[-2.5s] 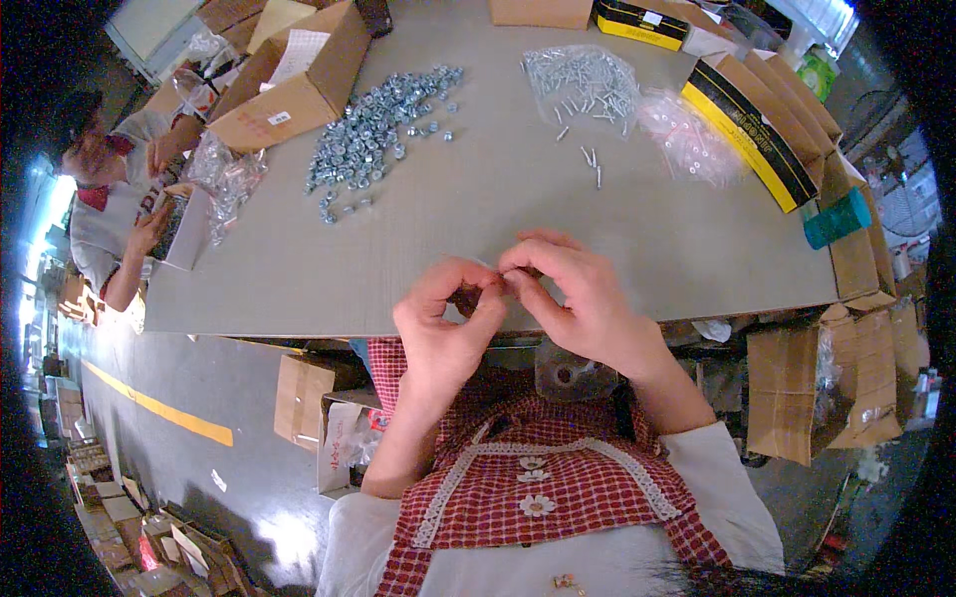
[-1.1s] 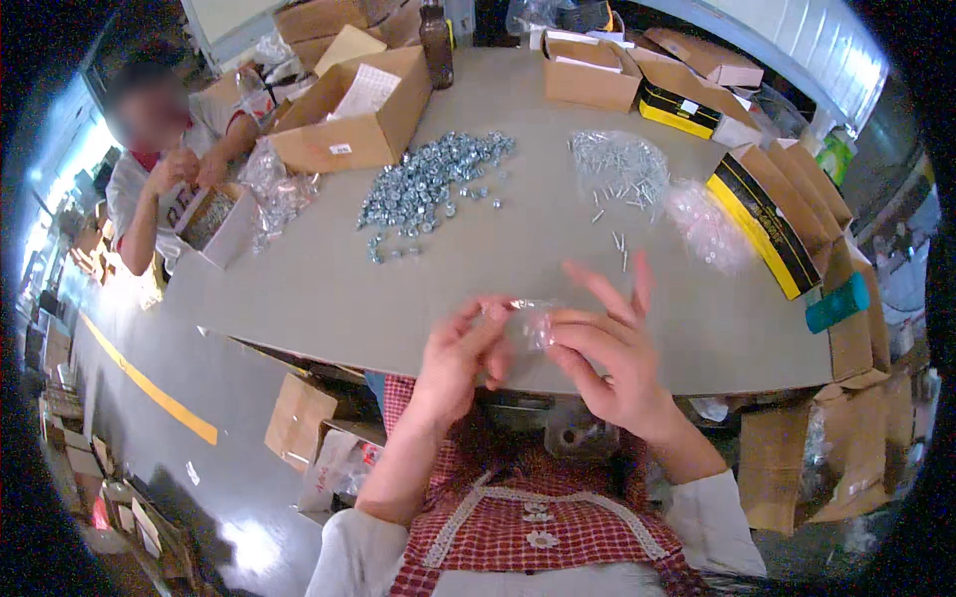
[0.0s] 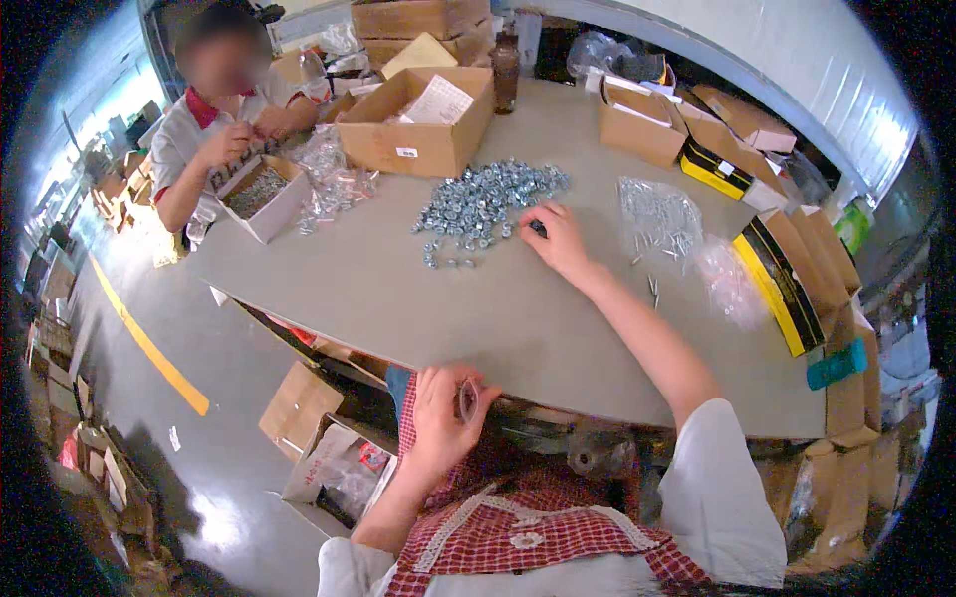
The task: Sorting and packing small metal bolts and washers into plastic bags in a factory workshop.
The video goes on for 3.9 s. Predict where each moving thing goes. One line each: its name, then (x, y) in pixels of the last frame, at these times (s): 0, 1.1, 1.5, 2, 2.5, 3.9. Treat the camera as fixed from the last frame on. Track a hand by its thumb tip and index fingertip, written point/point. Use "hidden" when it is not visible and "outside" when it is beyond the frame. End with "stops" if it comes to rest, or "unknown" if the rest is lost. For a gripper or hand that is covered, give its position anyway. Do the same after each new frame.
small clear zip bag: (468, 400) hidden hidden hidden hidden (514, 438)
small bunch of silver bolts: (653, 290) (653, 290) (653, 290) (647, 300) (644, 362) hidden
left hand: (493, 389)/(474, 377) (605, 481)/(602, 454) (601, 464)/(586, 445) (592, 466)/(584, 449) (593, 461)/(587, 441) (546, 457)/(543, 433)
right hand: (522, 234)/(531, 220) (611, 425)/(603, 415) (661, 317)/(663, 294) (635, 315)/(637, 284) (646, 326)/(613, 362) (552, 441)/(529, 428)

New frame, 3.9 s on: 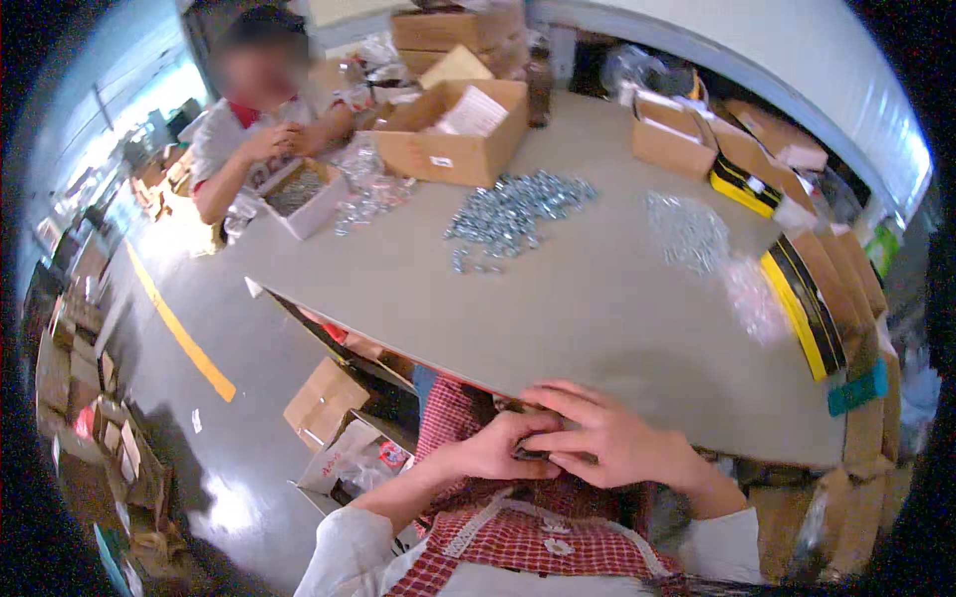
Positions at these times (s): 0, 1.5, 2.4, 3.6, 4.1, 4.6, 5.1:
small clear zip bag: (526, 449) (620, 400) hidden hidden hidden hidden hidden
small clear zip bag: hidden hidden hidden (638, 378) (637, 386) (629, 388) (620, 385)
left hand: (555, 471)/(555, 447) (612, 387)/(610, 383) (618, 375)/(614, 376) (626, 356)/(622, 348) (639, 395)/(627, 394) (626, 382)/(620, 380) (612, 377)/(612, 373)
right hand: (562, 454)/(540, 440) (629, 418)/(628, 417) (731, 330)/(740, 323) (635, 409)/(643, 413) (624, 413)/(635, 410) (626, 401)/(639, 379) (633, 385)/(629, 376)

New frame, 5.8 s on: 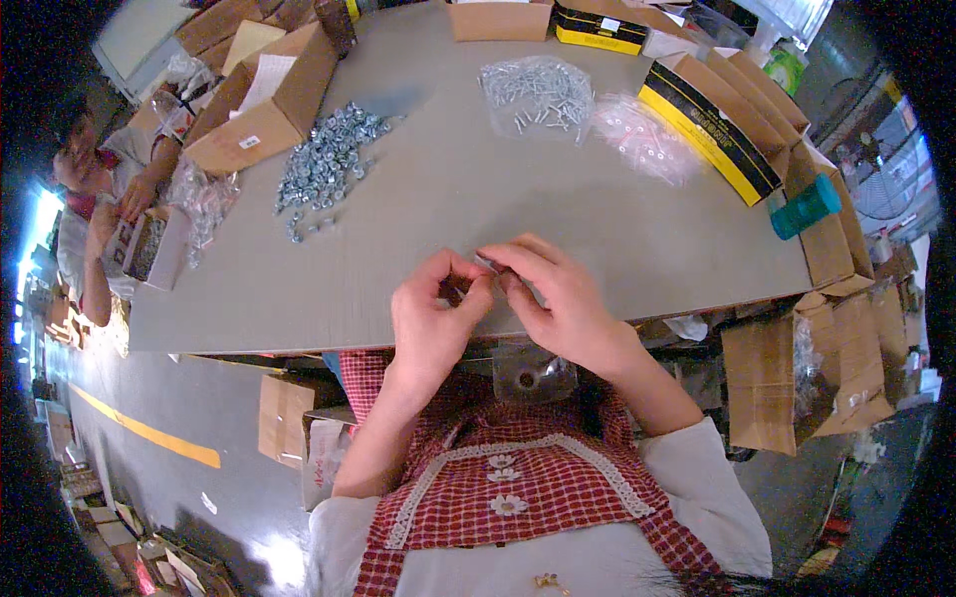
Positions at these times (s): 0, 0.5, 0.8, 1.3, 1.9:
small clear zip bag: (491, 272) (480, 272) (474, 272) (462, 273) (439, 274)
left hand: (484, 281)/(476, 277) (504, 285)/(494, 276) (476, 281)/(466, 275) (461, 279)/(456, 273) (415, 252)/(420, 246)
right hand: (506, 296)/(492, 251) (516, 293)/(503, 263) (494, 284)/(490, 265) (479, 285)/(476, 268) (462, 283)/(448, 267)

